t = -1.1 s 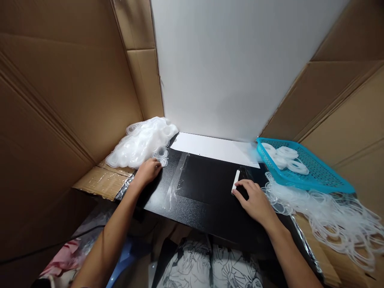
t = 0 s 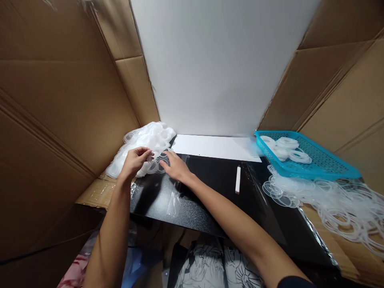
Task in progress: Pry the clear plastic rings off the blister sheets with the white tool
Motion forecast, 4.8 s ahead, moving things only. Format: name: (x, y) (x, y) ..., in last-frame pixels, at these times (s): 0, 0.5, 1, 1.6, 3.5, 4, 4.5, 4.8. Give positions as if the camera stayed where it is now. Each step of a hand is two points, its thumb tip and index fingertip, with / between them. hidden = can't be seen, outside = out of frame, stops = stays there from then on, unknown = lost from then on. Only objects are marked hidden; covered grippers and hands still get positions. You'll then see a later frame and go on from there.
clear plastic sheet of rings: (143, 147) (143, 150) (145, 149) (146, 149) hidden (122, 41) (196, 132) (182, 151)
left hand: (154, 150)/(152, 153) (160, 158)/(159, 159) stops
right hand: (161, 162)/(162, 154) (158, 160)/(154, 160) (158, 162)/(154, 159) (161, 160)/(157, 162) (159, 171)/(162, 152) (159, 125)/(156, 120) (278, 177)/(246, 151) (199, 189)/(214, 129)

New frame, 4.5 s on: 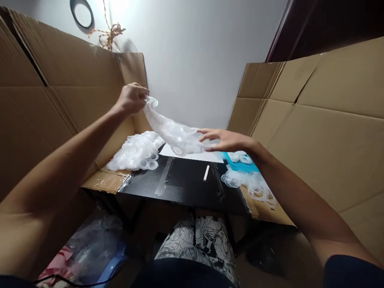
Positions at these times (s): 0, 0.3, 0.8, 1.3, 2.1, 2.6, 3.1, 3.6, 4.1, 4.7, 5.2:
white pen-shaped tool: (206, 173) (206, 173) (206, 173) (206, 173) (206, 173) (206, 173) (205, 171) (213, 176) (215, 176) (218, 177) (207, 177)
clear plastic sheet of rings: (177, 134) (170, 143) (192, 152) (181, 139) (183, 173) (181, 171) (184, 170) stops
left hand: (149, 98)/(149, 94) (182, 111)/(188, 106) (172, 113)/(170, 113) (166, 112)/(162, 112) (184, 153)/(183, 150) (203, 178)/(203, 167) (206, 189)/(207, 168) (205, 180)/(205, 169) (205, 190)/(207, 181) (204, 191)/(205, 184) (203, 191)/(205, 185)
right hand: (205, 150)/(198, 143) (176, 159)/(186, 133) (208, 133)/(209, 139) (210, 122)/(217, 128) (205, 161)/(205, 161) (210, 166)/(208, 165) (205, 170)/(204, 166) (211, 169)/(211, 168) (215, 172)/(215, 167) (212, 169)/(208, 167) (208, 172)/(204, 172)

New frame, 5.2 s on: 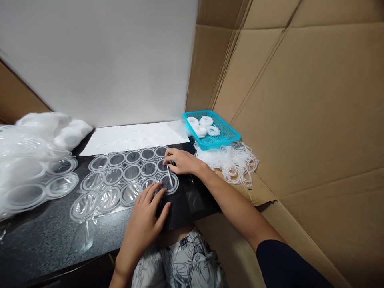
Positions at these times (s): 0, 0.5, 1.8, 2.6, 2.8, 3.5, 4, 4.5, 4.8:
white pen-shaped tool: (169, 174) (171, 146) (191, 201) (240, 165) (243, 175) (169, 179) (172, 207) (161, 162) (209, 155)
clear round plastic piece: (169, 183) (169, 183) (168, 182) (219, 161) hidden hidden hidden hidden hidden
clear round plastic piece: hidden hidden (150, 187) (150, 187) (150, 187) (150, 187) (150, 188) (153, 170) (190, 159)
left hand: (166, 203)/(168, 190) (167, 204)/(168, 191) (167, 203)/(170, 192) (167, 206)/(170, 194) (166, 206)/(168, 196) (154, 213)/(156, 203) (154, 211)/(155, 199) (155, 212)/(156, 202) (155, 213)/(156, 205)
right hand: (170, 165)/(164, 167) (164, 161)/(166, 158) (175, 194)/(167, 194) (223, 166)/(219, 166) (218, 173)/(212, 172) (155, 191)/(152, 194) (156, 199)/(149, 198) (154, 162)/(148, 160) (192, 156)/(189, 155)

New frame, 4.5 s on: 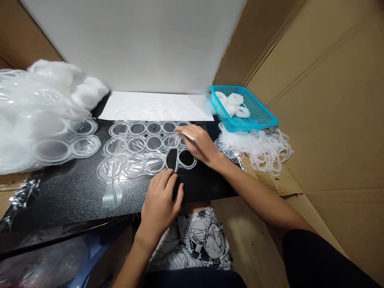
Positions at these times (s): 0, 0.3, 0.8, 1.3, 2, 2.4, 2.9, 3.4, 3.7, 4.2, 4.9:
white pen-shaped tool: (188, 136) (248, 136) (195, 160) (170, 155) (181, 131) (272, 144) (187, 156) (151, 156) (151, 175) (154, 130) (220, 153)
clear round plastic piece: (176, 144) (219, 138) hidden hidden hidden hidden hidden hidden hidden hidden hidden
clear round plastic piece: (154, 164) (154, 164) (154, 164) (154, 164) (165, 130) (237, 148) hidden hidden hidden hidden hidden
clear round plastic piece: hidden hidden (133, 166) (133, 166) (133, 166) (133, 166) (133, 166) (133, 166) (133, 166) (141, 144) hidden
left hand: (180, 185)/(181, 176) (180, 186)/(181, 178) (163, 187)/(165, 179) (159, 190)/(161, 181) (161, 188)/(161, 181) (161, 190)/(161, 181) (149, 188)/(150, 180) (138, 193)/(140, 184) (140, 191)/(139, 180) (141, 192)/(140, 182) (128, 193)/(127, 185)
right hand: (181, 135)/(173, 132) (226, 134)/(219, 133) (178, 166)/(170, 167) (157, 167)/(155, 170) (170, 130)/(162, 127) (246, 145)/(242, 146) (167, 165)/(160, 166) (136, 170)/(133, 172) (135, 177)/(130, 178) (145, 130)/(137, 128) (196, 155)/(191, 157)

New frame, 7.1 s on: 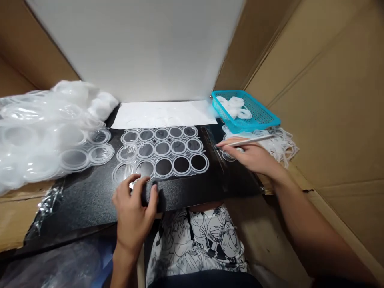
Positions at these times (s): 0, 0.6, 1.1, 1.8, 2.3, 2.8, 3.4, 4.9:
white pen-shaped tool: (248, 141) (212, 134) (210, 149) (204, 140) (260, 146) (196, 136) (196, 140) (173, 137)
clear round plastic piece: (193, 145) (193, 145) (194, 145) (197, 141) (235, 144) hidden hidden hidden
left hand: (154, 187)/(151, 179) (209, 173)/(204, 160) (209, 174)/(208, 163) (213, 172)/(205, 157) (212, 177)/(209, 164) (193, 175)/(189, 162) (194, 174)/(189, 161) (175, 174)/(170, 163)
right hand: (224, 147)/(218, 147) (201, 145)/(197, 148) (201, 150)/(194, 151) (199, 136)/(190, 136) (245, 144)/(237, 143) (188, 145)/(182, 147) (184, 149)/(180, 152) (165, 148)/(160, 150)

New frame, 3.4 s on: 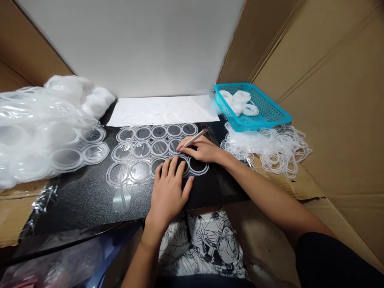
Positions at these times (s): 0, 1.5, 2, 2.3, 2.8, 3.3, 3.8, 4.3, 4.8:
white pen-shaped tool: (193, 139) (169, 136) (173, 141) (169, 161) (201, 111) (174, 144) (168, 117) (270, 145) (150, 139)
clear round plastic piece: (159, 147) (159, 147) (159, 147) (159, 148) (182, 126) hidden hidden hidden hidden
left hand: (190, 176)/(186, 162) (170, 175)/(166, 163) (172, 175)/(167, 163) (172, 174)/(166, 162) (172, 175)/(167, 163) (172, 175)/(167, 163) (172, 175)/(166, 162) (172, 178)/(167, 165) (153, 176)/(150, 165)
right hand: (180, 150)/(177, 152) (159, 148)/(155, 149) (161, 151)/(158, 153) (161, 152)/(154, 152) (181, 116)/(178, 119) (162, 153)/(158, 156) (161, 117)/(156, 118) (246, 147)/(243, 149) (141, 151)/(137, 154)

